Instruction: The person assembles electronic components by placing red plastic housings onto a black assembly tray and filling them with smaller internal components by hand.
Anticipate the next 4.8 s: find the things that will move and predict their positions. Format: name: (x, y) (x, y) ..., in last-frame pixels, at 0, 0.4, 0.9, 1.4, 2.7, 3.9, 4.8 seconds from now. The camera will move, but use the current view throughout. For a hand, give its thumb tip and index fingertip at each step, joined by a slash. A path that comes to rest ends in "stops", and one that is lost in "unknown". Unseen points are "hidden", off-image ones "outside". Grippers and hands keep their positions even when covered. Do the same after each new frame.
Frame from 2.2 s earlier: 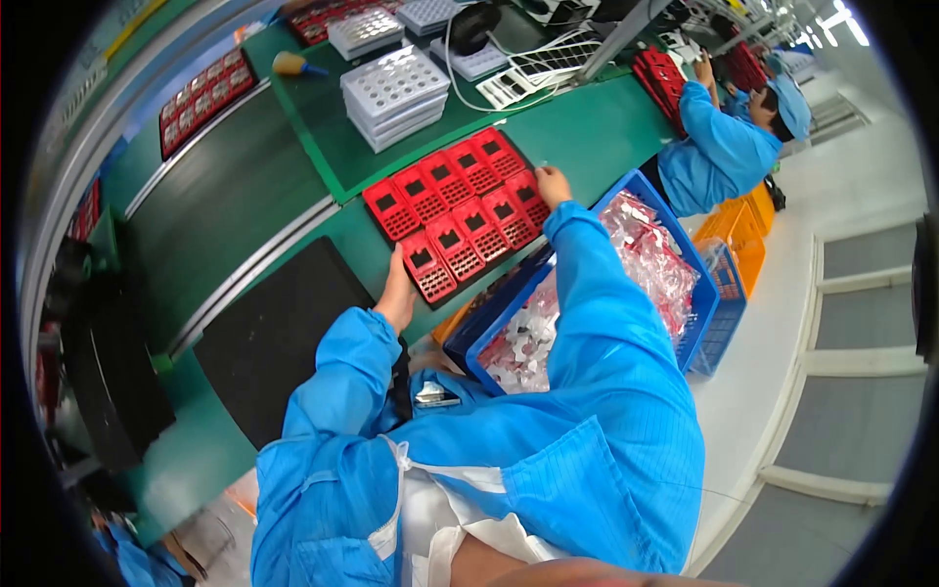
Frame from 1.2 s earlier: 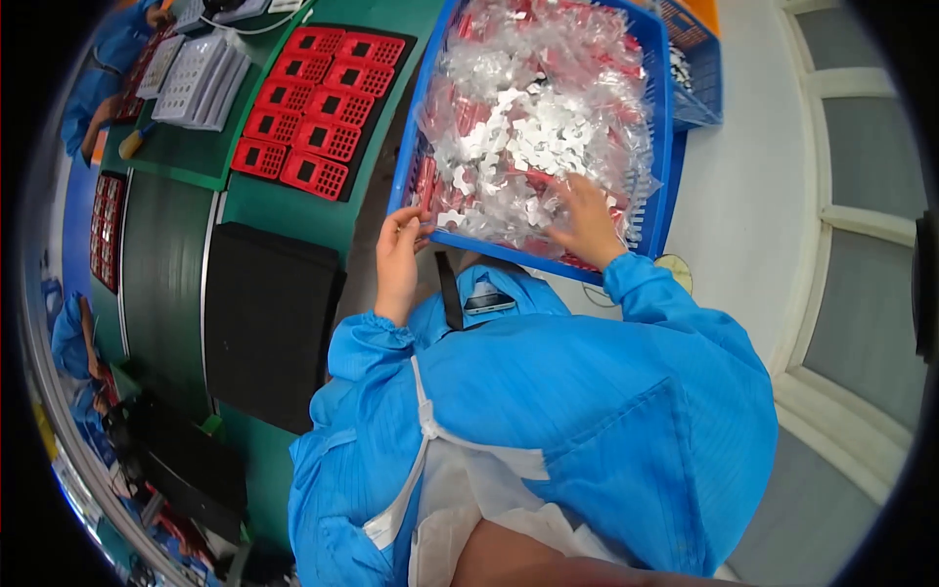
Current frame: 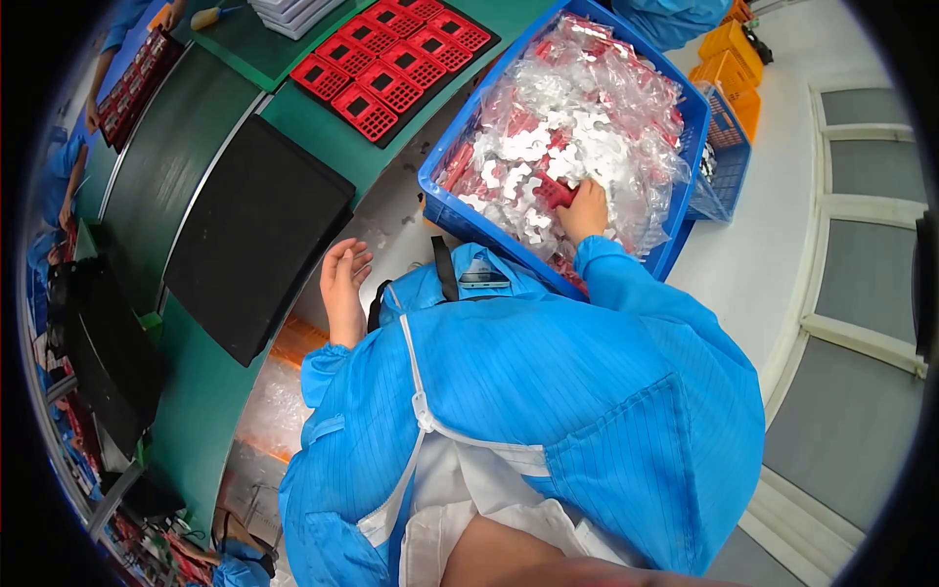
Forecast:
red plastic phone housing: (555, 191) (545, 187) (540, 185) (575, 167) (582, 207) (539, 234) (552, 256)
clear plastic bag: hidden hidden hidden (568, 183) (636, 180) hidden hidden
left hand: (347, 249)/(354, 240) (348, 258)/(357, 250) (369, 268)/(376, 259) (430, 227)/(435, 217) (566, 203)/(584, 202) (538, 255)/(548, 229) (541, 267)/(545, 225)
right hand: (557, 205)/(575, 180) (548, 202)/(571, 171) (542, 206)/(559, 172) (569, 174)/(568, 157) (666, 131)/(664, 130) (593, 174)/(594, 184) (601, 210)/(603, 217)

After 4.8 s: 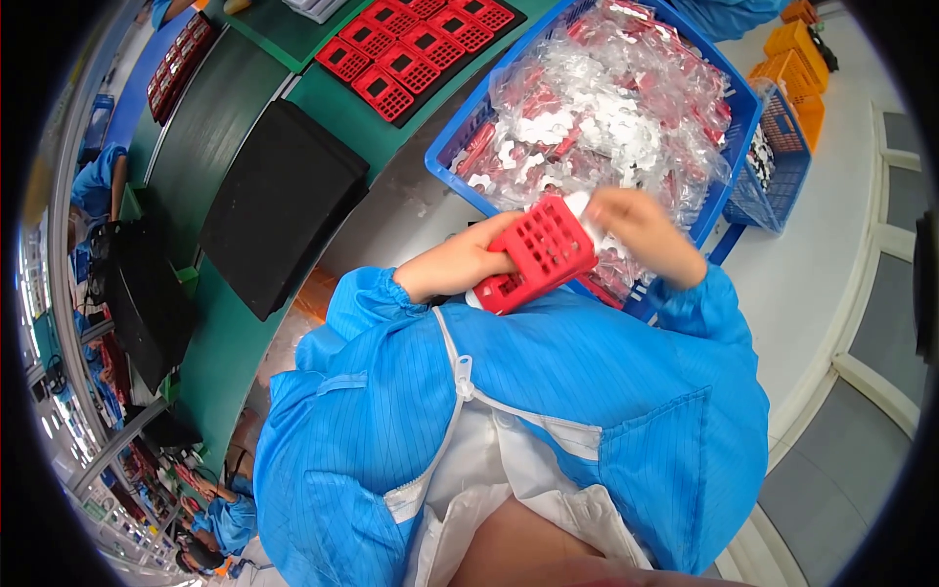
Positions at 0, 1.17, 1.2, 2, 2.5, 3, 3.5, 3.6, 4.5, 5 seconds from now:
round wooden-topped stool: hidden hidden hidden (657, 358) (647, 356) (602, 358) (504, 356) (505, 350) hidden hidden
red plastic phone housing: (540, 252) (470, 172) (478, 173) (492, 172) (453, 170) (474, 183) (540, 229) (547, 232) (566, 178) (391, 284)
left hand: (523, 263)/(540, 219) (477, 174)/(496, 155) (482, 176)/(500, 159) (498, 175)/(493, 148) (461, 174)/(456, 143) (481, 183)/(476, 165) (526, 222)/(544, 184) (529, 227)/(550, 188) (552, 203)/(539, 151) (400, 285)/(392, 270)
right hand: (601, 208)/(605, 215) (550, 221)/(548, 215) (546, 222)/(544, 215) (606, 342)/(606, 343) (617, 348)/(623, 341) (556, 352)/(562, 347) (534, 327)/(542, 320) (535, 320)/(542, 313) (526, 286)/(525, 277) (488, 268)/(486, 259)

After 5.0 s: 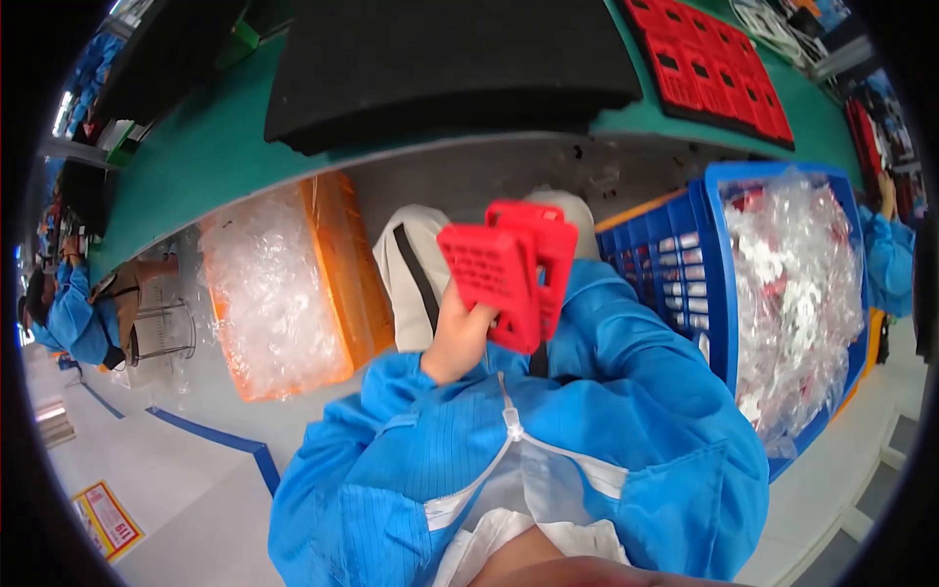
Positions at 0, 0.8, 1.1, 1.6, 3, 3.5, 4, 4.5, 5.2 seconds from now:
red plastic phone housing: (490, 282) (537, 220) (643, 193) (783, 236) (299, 7) outside (314, 7) outside outside
red plastic phone housing: hidden hidden hidden hidden (416, 18) outside outside outside outside
left hand: (503, 294)/(507, 265) (524, 258)/(539, 234) (616, 228)/(633, 194) (733, 234)/(750, 219) (304, 39)/(292, 7) (298, 53)/(315, 9) outside (372, 45)/(383, 15) outside
right hand: (531, 347)/(532, 336) (481, 223)/(483, 217) (600, 223)/(590, 202) (776, 307)/(795, 260) outside (464, 30)/(464, 14) (456, 27)/(433, 3) outside outside

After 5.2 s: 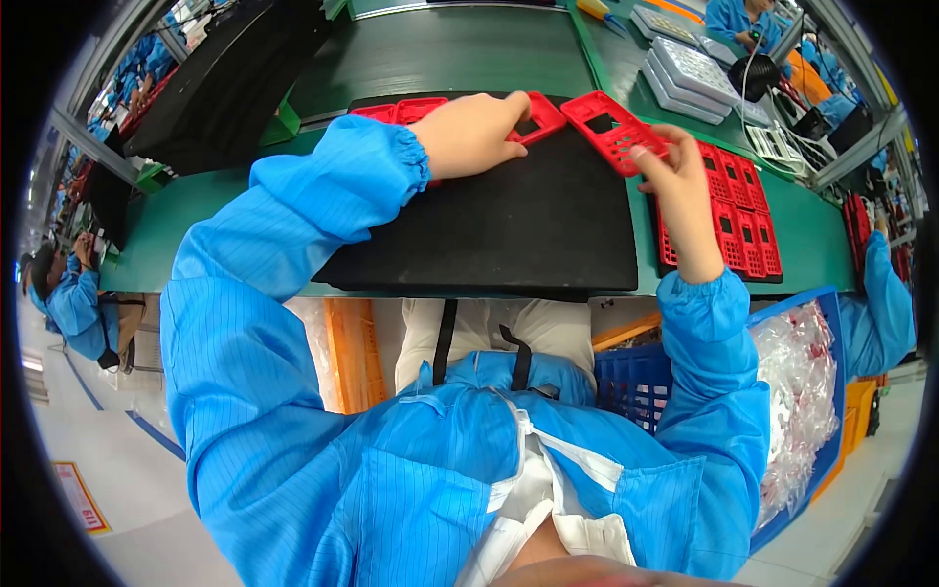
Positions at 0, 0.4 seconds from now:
red plastic phone housing: (531, 119) (510, 142)
red plastic phone housing: (613, 132) (569, 140)
left hand: (512, 154)/(512, 126) (507, 186)/(528, 148)
right hand: (634, 146)/(650, 129) (586, 198)/(596, 148)

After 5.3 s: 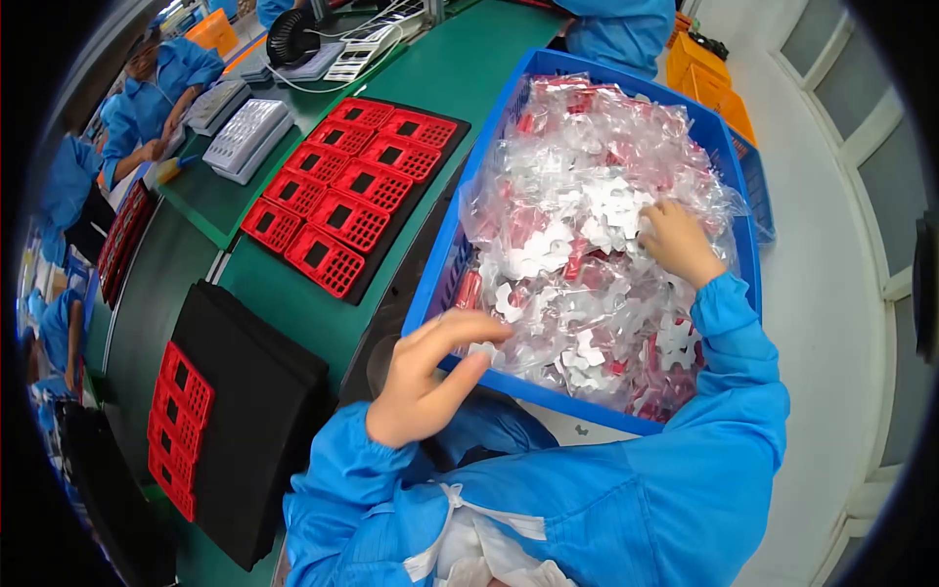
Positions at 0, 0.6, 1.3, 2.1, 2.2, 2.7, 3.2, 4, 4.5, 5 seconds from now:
red plastic phone housing: hidden hidden (570, 245) (570, 260) (571, 256) (568, 261) (507, 226) (493, 247) (282, 430) (204, 414)
clear plastic bag: hidden hidden hidden (605, 139) (640, 116) (636, 134) hidden hidden hidden hidden
left hand: (486, 356)/(501, 331) (512, 304)/(511, 284) (513, 308)/(513, 285) (560, 284)/(554, 266) (559, 287)/(555, 273) (549, 289)/(542, 269) (521, 266)/(499, 238) (490, 287)/(457, 227) (322, 486)/(280, 459) (219, 530)/(212, 517)
right hand: (644, 239)/(643, 219) (582, 261)/(565, 254) (611, 226)/(580, 198) (597, 155)/(582, 167) (607, 140)/(583, 156) (586, 177)/(581, 194) (594, 224)/(590, 206) (547, 270)/(531, 194) (300, 473)/(244, 423) (213, 420)/(189, 399)

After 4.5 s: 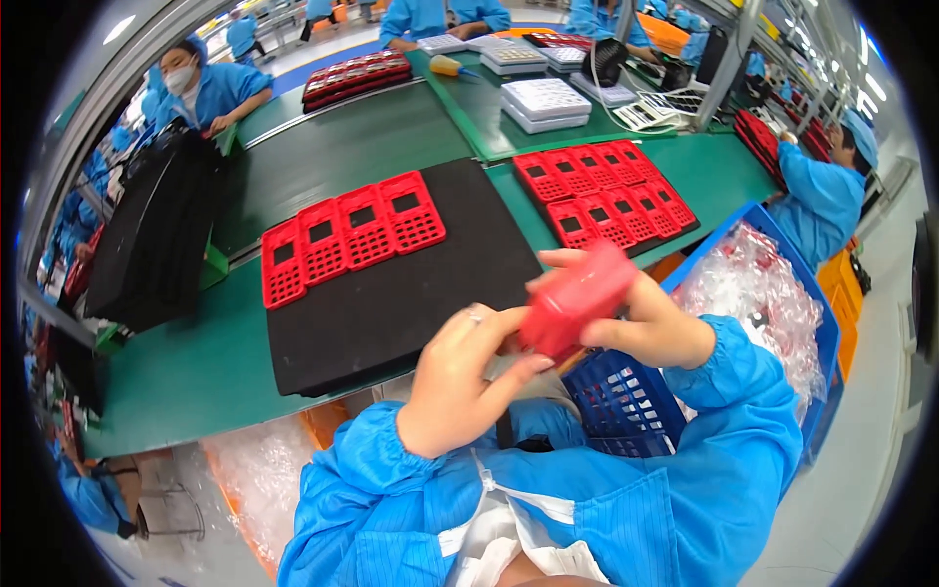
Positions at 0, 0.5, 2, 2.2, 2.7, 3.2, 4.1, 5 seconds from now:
red plastic phone housing: (578, 298) (498, 236) (466, 196) (456, 195) stops
red plastic phone housing: hidden (361, 321) (269, 346) (288, 364) (295, 351) stops
left hand: (539, 365)/(530, 320) (328, 334)/(330, 318) (247, 381)/(237, 343) (278, 387)/(265, 355) (263, 413)/(264, 398) (715, 310)/(712, 317) (717, 357)/(710, 346) (762, 328)/(763, 350)
right hand: (576, 334)/(552, 270) (516, 245)/(493, 215) (498, 223)/(486, 191) (490, 218)/(479, 197) (606, 207)/(602, 192) (737, 351)/(755, 329) (734, 387)/(749, 363) (781, 331)/(777, 327)

